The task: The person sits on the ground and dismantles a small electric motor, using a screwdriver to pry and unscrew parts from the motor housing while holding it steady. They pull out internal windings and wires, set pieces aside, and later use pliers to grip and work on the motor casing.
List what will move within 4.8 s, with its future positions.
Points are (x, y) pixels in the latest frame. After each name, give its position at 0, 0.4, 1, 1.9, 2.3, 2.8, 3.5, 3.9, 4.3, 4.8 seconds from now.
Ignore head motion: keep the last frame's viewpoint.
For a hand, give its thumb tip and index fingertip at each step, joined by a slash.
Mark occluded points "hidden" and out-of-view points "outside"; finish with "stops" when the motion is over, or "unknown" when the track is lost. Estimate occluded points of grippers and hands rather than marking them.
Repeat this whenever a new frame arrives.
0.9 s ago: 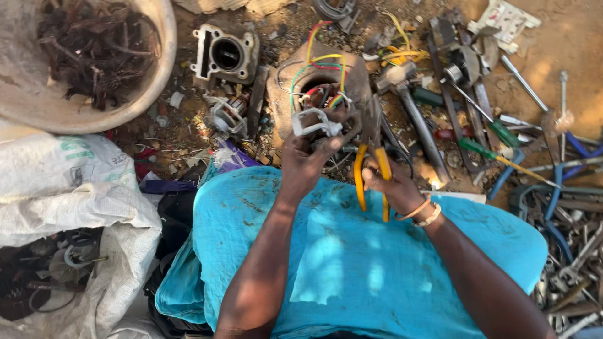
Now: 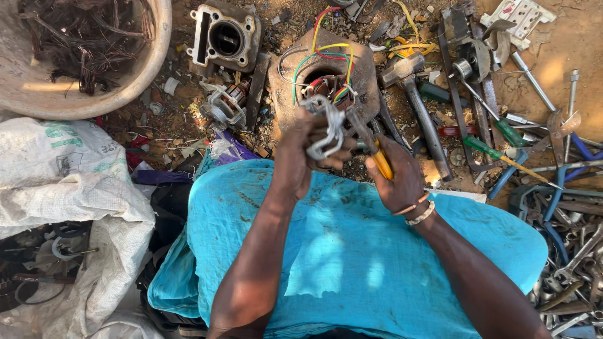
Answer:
yellow-handled pliers: (372, 146) (374, 151) (375, 145) (379, 140) (387, 140) (369, 145) (370, 144) (379, 144) (371, 142) (391, 136)
grey metal motor bracket: (326, 127) (333, 133) (333, 120) (295, 114) (287, 106) (337, 115) (326, 109) (334, 112) (335, 112) (329, 120)
left hand: (314, 115)/(336, 109) (321, 121)/(301, 88) (328, 143)/(288, 99) (324, 116)/(293, 94) (302, 114)/(296, 105) (341, 134)/(336, 101) (345, 134)/(335, 115) (353, 134)/(334, 111) (346, 128)/(350, 118) (338, 144)/(340, 127)
right hand: (368, 159)/(376, 135) (369, 164)/(370, 145) (369, 163)/(371, 145) (373, 158)/(370, 143) (379, 156)/(376, 146) (366, 167)/(366, 141) (368, 162)/(375, 130) (372, 159)/(383, 135) (365, 161)/(365, 143) (383, 149)/(378, 142)

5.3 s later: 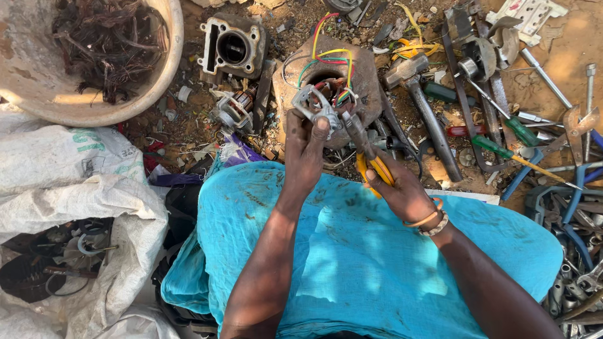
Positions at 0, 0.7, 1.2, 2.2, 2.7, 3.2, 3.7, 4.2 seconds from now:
yellow-handled pliers: (366, 153) (375, 152) (406, 157) (391, 147) (388, 161) (389, 152) (399, 150) (391, 161)
grey metal motor bracket: (317, 108) (326, 107) (374, 132) (357, 128) (359, 129) (355, 125) (391, 152) (362, 155)
left hand: (326, 121)/(324, 104) (348, 130)/(329, 113) (405, 154)/(385, 134) (394, 145)/(362, 118) (394, 145)/(362, 121) (388, 146)/(360, 122) (399, 172)/(361, 114) (308, 138)/(347, 138)
right hand: (367, 176)/(367, 151) (370, 171)/(374, 142) (399, 174)/(409, 143) (388, 173)/(389, 141) (384, 183)/(388, 141) (383, 178)/(389, 136) (390, 169)/(397, 137) (380, 181)/(381, 150)

